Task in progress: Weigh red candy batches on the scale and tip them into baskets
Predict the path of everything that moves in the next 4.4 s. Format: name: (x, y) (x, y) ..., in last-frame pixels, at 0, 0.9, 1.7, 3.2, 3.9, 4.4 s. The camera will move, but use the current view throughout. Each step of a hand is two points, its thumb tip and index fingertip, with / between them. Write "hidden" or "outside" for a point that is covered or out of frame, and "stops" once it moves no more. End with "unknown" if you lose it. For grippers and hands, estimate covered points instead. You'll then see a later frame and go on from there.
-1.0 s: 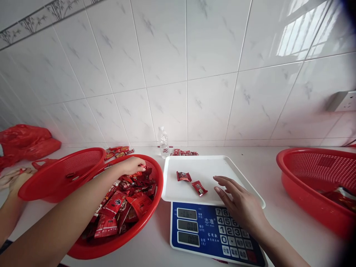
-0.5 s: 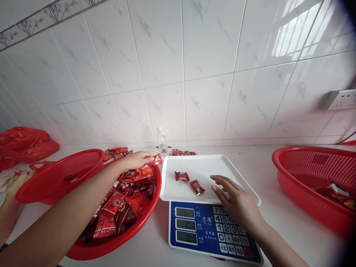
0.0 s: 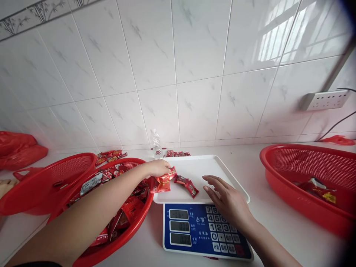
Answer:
small red candy packet: (191, 189) (204, 185) (198, 180) hidden hidden (207, 192)
bunch of shiny orange-red candy packets: (163, 181) (177, 179) (182, 178) (186, 182) (184, 178) (184, 178)
left hand: (169, 174)/(171, 175) (177, 177)/(175, 176) unknown
right hand: (207, 186)/(203, 179) (204, 187)/(202, 189) (204, 189)/(200, 184) (203, 191)/(200, 189) (203, 193)/(197, 183) (205, 176)/(197, 171)

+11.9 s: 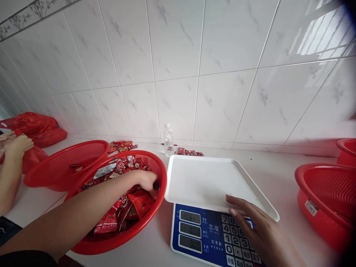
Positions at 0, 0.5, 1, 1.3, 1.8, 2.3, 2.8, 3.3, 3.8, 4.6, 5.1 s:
bunch of red printed candy packets: hidden hidden (152, 182) (152, 174) (177, 161) (207, 181) (205, 182) (204, 181) (217, 188) (223, 184) (219, 178)
left hand: (154, 198)/(159, 193) (148, 183)/(153, 179) (155, 194)/(157, 190) (155, 180)/(153, 180) (180, 159)/(176, 163) (203, 171)/(206, 163) (193, 177)/(201, 172) (189, 181)/(191, 166) (210, 197)/(217, 188) (234, 194)/(225, 172) (223, 172)/(217, 162)
right hand: (232, 209)/(225, 199) (231, 210)/(225, 200) (231, 210)/(225, 200) (231, 210)/(225, 200) (231, 209)/(224, 199) (233, 209)/(225, 198) (232, 209)/(224, 197) (231, 210)/(224, 197) (233, 209)/(224, 195) (230, 207)/(227, 189) (232, 207)/(228, 190)

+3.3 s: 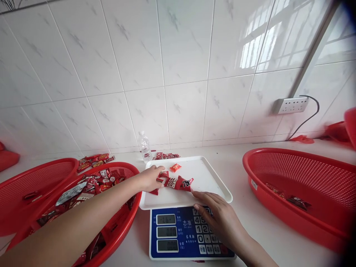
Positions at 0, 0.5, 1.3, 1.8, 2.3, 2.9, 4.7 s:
bunch of red printed candy packets: (175, 182) (183, 187) (189, 182) (186, 177) (178, 178) stops
small red and white candy packet: hidden hidden hidden hidden hidden (124, 179) (163, 182)
left hand: (163, 185)/(165, 170) (180, 196)/(186, 186) (199, 188)/(193, 170) (189, 171)/(186, 163) (130, 193)/(133, 190) (129, 187)/(126, 187) (127, 198)/(130, 194)
right hand: (196, 204)/(191, 194) (197, 202)/(191, 191) (197, 201)/(193, 185) (198, 200)/(194, 186) stops

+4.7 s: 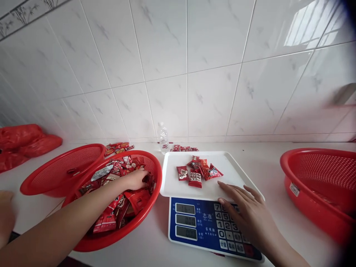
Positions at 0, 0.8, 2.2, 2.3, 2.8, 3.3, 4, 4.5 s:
bunch of red printed candy packets: (200, 172) (200, 172) (213, 172) (214, 174) (199, 174) (205, 174) (202, 171) (200, 169)
slim orange-red candy packet: hidden (150, 151) (216, 166) (215, 167) (218, 180) stops
left hand: (147, 183)/(150, 179) (152, 151)/(150, 156) (217, 171)/(207, 158) (222, 171)/(211, 160) (195, 174)/(204, 157) (210, 189)/(206, 157) (207, 169)/(209, 157) (196, 170)/(197, 163)
right hand: (221, 199)/(218, 183) (221, 197)/(218, 183) (226, 194)/(221, 180) (227, 193)/(223, 178) (227, 192)/(224, 179) (226, 192)/(222, 179) (225, 193)/(220, 179) (223, 194)/(218, 179)

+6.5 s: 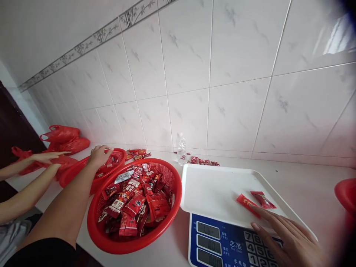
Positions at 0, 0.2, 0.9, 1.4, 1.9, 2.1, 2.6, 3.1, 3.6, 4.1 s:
bunch of red printed candy packets: (107, 159) (108, 161) (112, 169) stops
slim orange-red candy packet: (247, 204) (247, 204) (258, 206) (251, 204) (119, 140) hidden hidden hidden hidden hidden
large red and yellow snack packet: (157, 205) (157, 205) (157, 205) (157, 205) (157, 205) (157, 205) (161, 207) (217, 183) stops
red candy packet with white print: hidden hidden hidden hidden hidden hidden hidden hidden (168, 192) (170, 166)
left hand: (113, 148)/(110, 150) (111, 148)/(109, 154) (264, 199)/(255, 187) (258, 208)/(245, 201) (123, 142)/(120, 140) (125, 147)/(122, 145) (164, 210)/(170, 201) (195, 163)/(194, 155) (169, 205)/(171, 199) (175, 169)/(174, 166)
right hand: (255, 227)/(251, 205) (255, 225)/(251, 205) (285, 218)/(276, 205) (288, 218)/(278, 207) (278, 222)/(270, 212) (275, 221)/(268, 212) (277, 222)/(268, 213) (277, 222)/(267, 214) (274, 222)/(264, 214) (272, 222)/(262, 214)

